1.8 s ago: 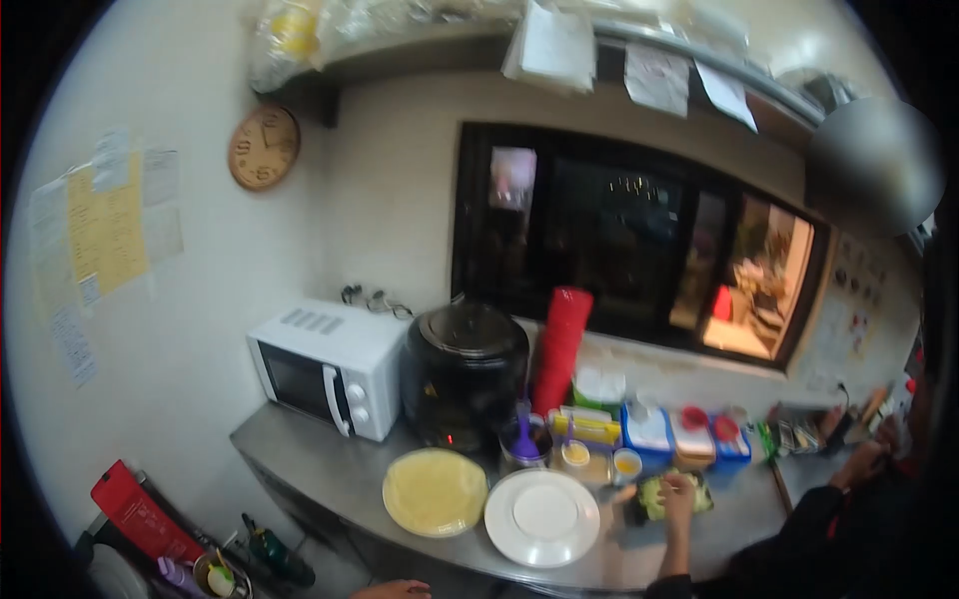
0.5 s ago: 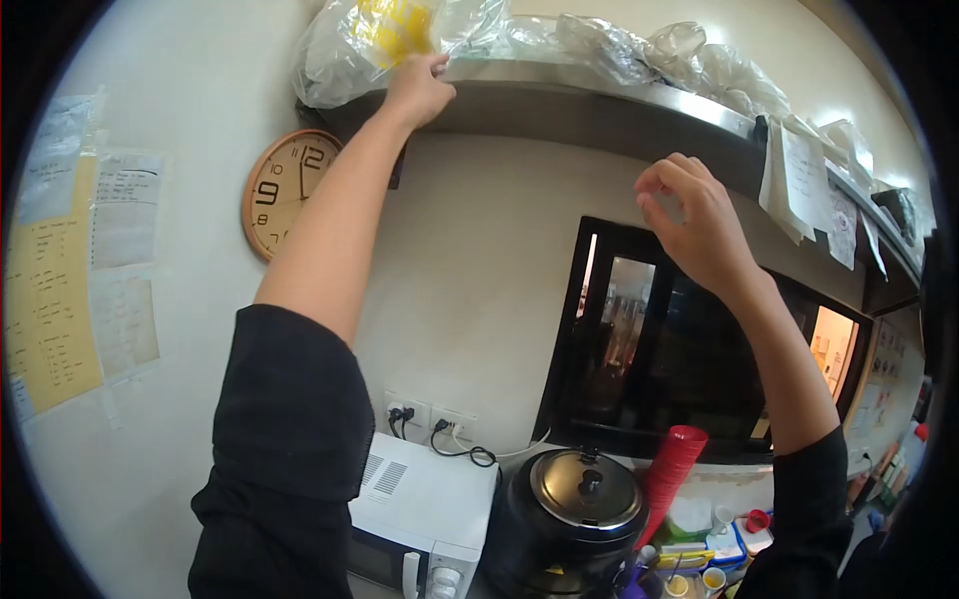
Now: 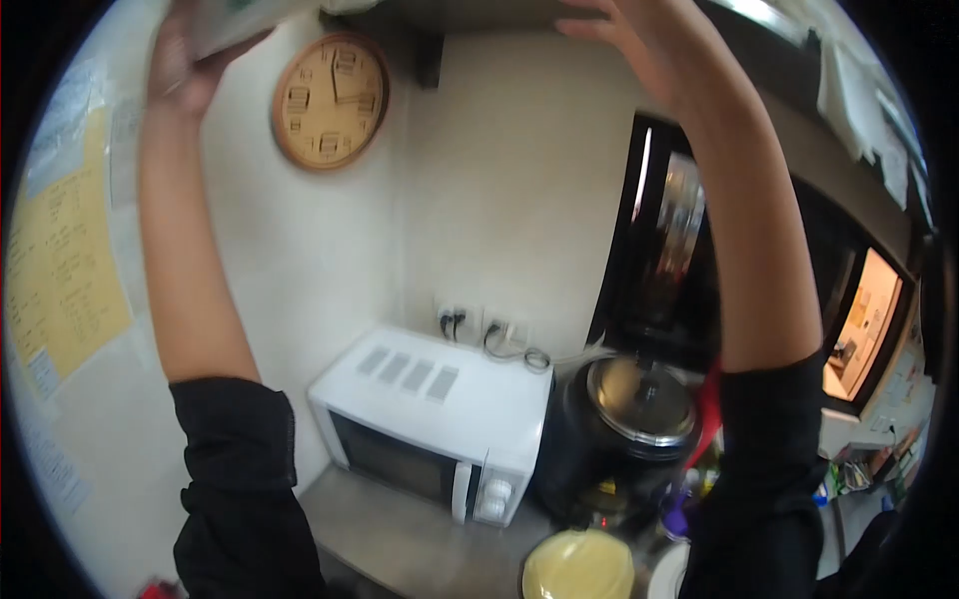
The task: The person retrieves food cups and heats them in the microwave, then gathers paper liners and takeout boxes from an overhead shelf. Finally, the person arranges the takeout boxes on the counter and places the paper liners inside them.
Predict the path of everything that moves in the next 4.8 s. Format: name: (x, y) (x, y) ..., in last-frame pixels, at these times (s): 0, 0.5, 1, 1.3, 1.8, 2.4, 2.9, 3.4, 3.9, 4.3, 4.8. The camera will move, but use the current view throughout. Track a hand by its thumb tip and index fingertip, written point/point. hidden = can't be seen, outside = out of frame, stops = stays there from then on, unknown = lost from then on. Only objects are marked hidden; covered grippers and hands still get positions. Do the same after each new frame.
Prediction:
clear plastic bag of boxes with green print: (240, 18) (443, 543) (468, 574) (465, 577) (474, 572) (468, 577) (469, 577) (468, 574) (463, 578) stops
stack of white takeout boxes: hidden hidden hidden hidden (469, 572) (460, 581) (459, 581) stops
left hand: outside outside/(403, 566) (399, 564)/(383, 551) (402, 567)/(410, 556) (431, 585)/(440, 567) outside/(440, 569) outside/(437, 567) (418, 577)/(408, 543) (420, 555)/(410, 547) (420, 554)/(418, 547) (421, 557)/(418, 551)
right hand: outside (513, 574)/(503, 536) (503, 556)/(482, 551) (480, 553)/(466, 546) (500, 581)/(486, 574) (506, 588)/(485, 583) (506, 588)/(485, 584) (491, 583)/(470, 561) (484, 578)/(457, 553) (482, 580)/(452, 560) (479, 581)/(452, 562)

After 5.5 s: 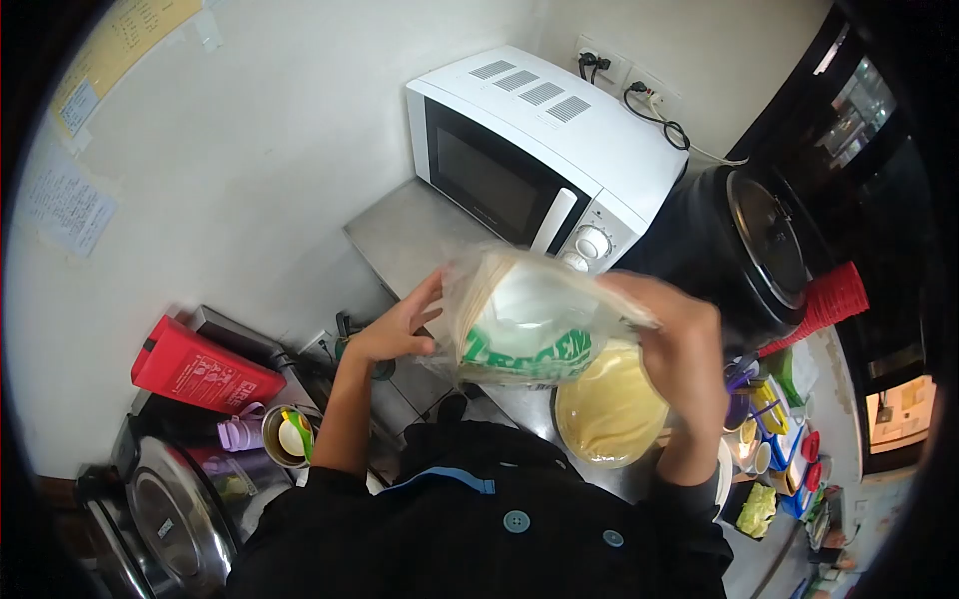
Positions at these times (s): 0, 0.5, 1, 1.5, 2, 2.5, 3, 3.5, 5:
clear plastic bag of boxes with green print: (517, 322) (523, 351) hidden hidden hidden hidden hidden hidden hidden
stack of white takeout boxes: (539, 307) (655, 291) (858, 294) (834, 398) outside (720, 547) stops
left hand: (433, 357)/(444, 268) (490, 394)/(452, 306) unknown
right hand: (648, 316)/(625, 277) (765, 319)/(766, 298) (885, 382)/(881, 375) (851, 469)/(852, 465) unknown

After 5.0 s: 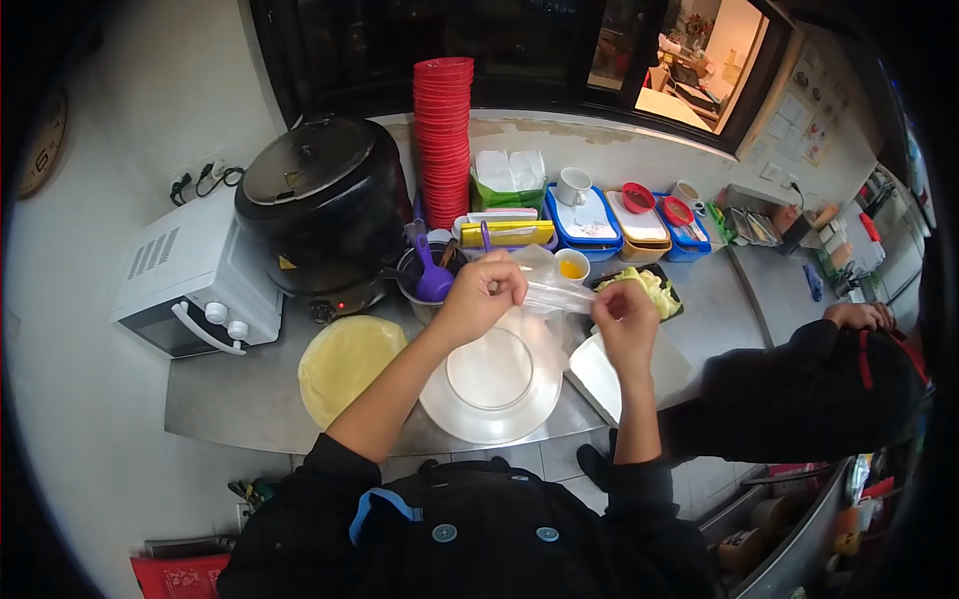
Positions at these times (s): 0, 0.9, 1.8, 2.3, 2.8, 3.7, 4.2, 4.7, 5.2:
white plate: (490, 377) (490, 377) (490, 377) (485, 375) (260, 430) (272, 404) (318, 389) (404, 340) (404, 340)
plate of yellow crepe wrappers: (354, 371) (354, 371) (354, 371) (354, 371) (354, 371) (361, 384) (465, 379) (511, 364) (511, 364)
left hand: (523, 300)/(526, 271) (563, 398)/(614, 373) (564, 444)/(575, 428) (422, 380)/(434, 374) (221, 454)/(234, 446) (237, 414)/(248, 411) (274, 401)/(284, 395) (164, 280)/(152, 267) unknown
right hand: (595, 304)/(602, 301) (522, 303)/(517, 284) (563, 281)/(587, 236) (551, 365)/(540, 354) (291, 400)/(294, 398) (409, 348)/(396, 351) (537, 366)/(526, 358) (648, 281)/(646, 270) outside

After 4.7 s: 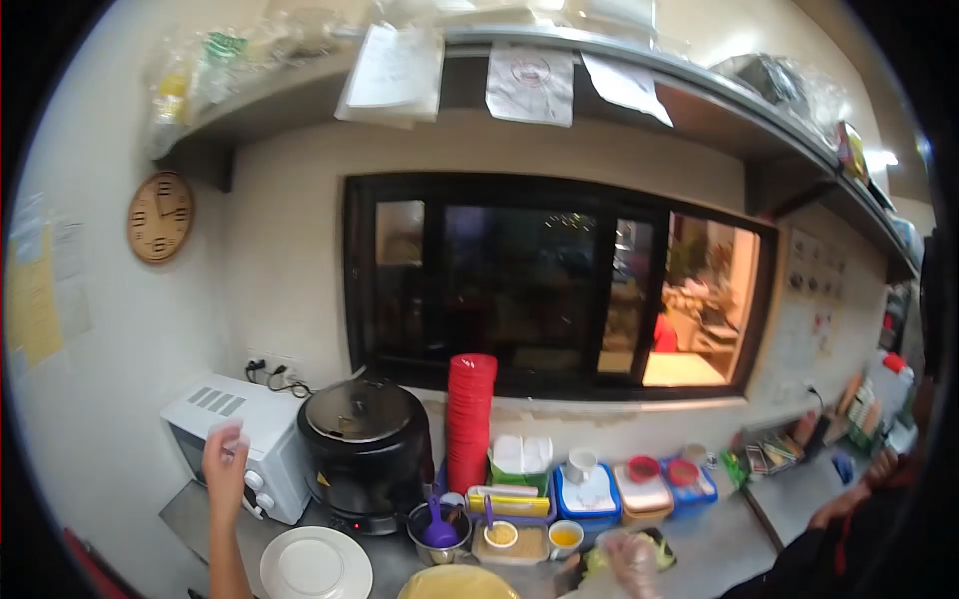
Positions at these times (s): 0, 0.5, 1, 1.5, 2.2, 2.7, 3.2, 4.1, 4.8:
bunch of white paper liners: hidden (510, 14) (521, 17) (529, 18) (515, 16) (621, 369) (536, 509) outside outside
left hand: (242, 445)/(236, 432) (497, 7)/(492, 3) (505, 12)/(498, 11) (515, 12)/(511, 12) outside (582, 340)/(580, 329) (497, 505)/(490, 496) outside/(479, 580) outside
right hand: (612, 545)/(613, 537) (634, 277)/(635, 268) (657, 362)/(658, 352) (653, 366)/(655, 354) (648, 382)/(647, 367) (586, 486)/(643, 394) (541, 536)/(562, 517) outside (647, 574)/(647, 578)

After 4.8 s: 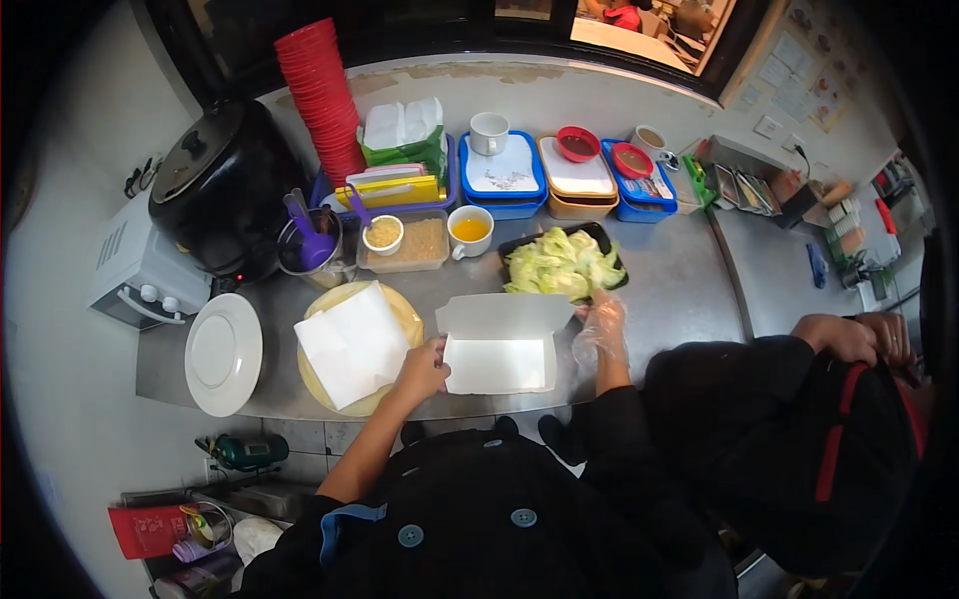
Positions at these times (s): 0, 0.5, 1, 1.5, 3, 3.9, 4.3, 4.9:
stack of white takeout boxes: (502, 344) (519, 308) (502, 326) stops
black tray of lettuce: (563, 262) (638, 276) (640, 236) (192, 346) stops
single white paper liner: hidden hidden hidden hidden (344, 336) (373, 293) (426, 282) (472, 333)
left hand: (446, 366)/(445, 346) (472, 334)/(474, 316) (417, 339)/(407, 315) (156, 396)/(168, 380) (375, 366)/(377, 354) (320, 306)/(306, 259) (371, 306)/(370, 277) (451, 334)/(446, 284)
right hand: (582, 293)/(584, 298) (656, 297)/(648, 298) (663, 281)/(665, 283) (231, 329)/(236, 342) (435, 399)/(442, 391) (438, 307)/(461, 272) (497, 325)/(501, 300) (501, 308)/(503, 288)

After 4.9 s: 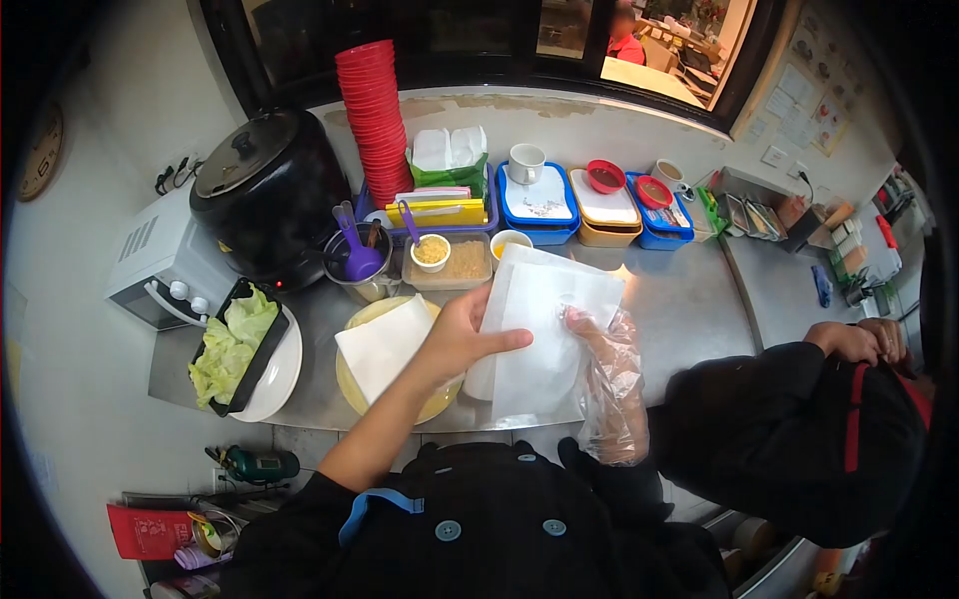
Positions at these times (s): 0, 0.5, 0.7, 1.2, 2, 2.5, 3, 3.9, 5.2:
single white paper liner: (542, 332) (540, 335) (531, 332) (536, 341) (555, 326) (519, 288) (571, 300) (555, 354) (555, 358)
left hand: (528, 331)/(517, 290) (516, 328)/(515, 326) (502, 319)/(502, 324) (499, 329)/(491, 335) (536, 330)/(541, 312) (478, 242)/(475, 234) (512, 253)/(509, 233) (522, 369)/(522, 342) (511, 355)/(519, 332)
right hand: (571, 309)/(568, 294) (578, 315)/(579, 301) (590, 322)/(604, 288) (607, 311)/(607, 298) (563, 333)/(554, 318) (594, 349)/(587, 345) (621, 330)/(621, 313) (589, 352)/(585, 348) (598, 362)/(598, 357)

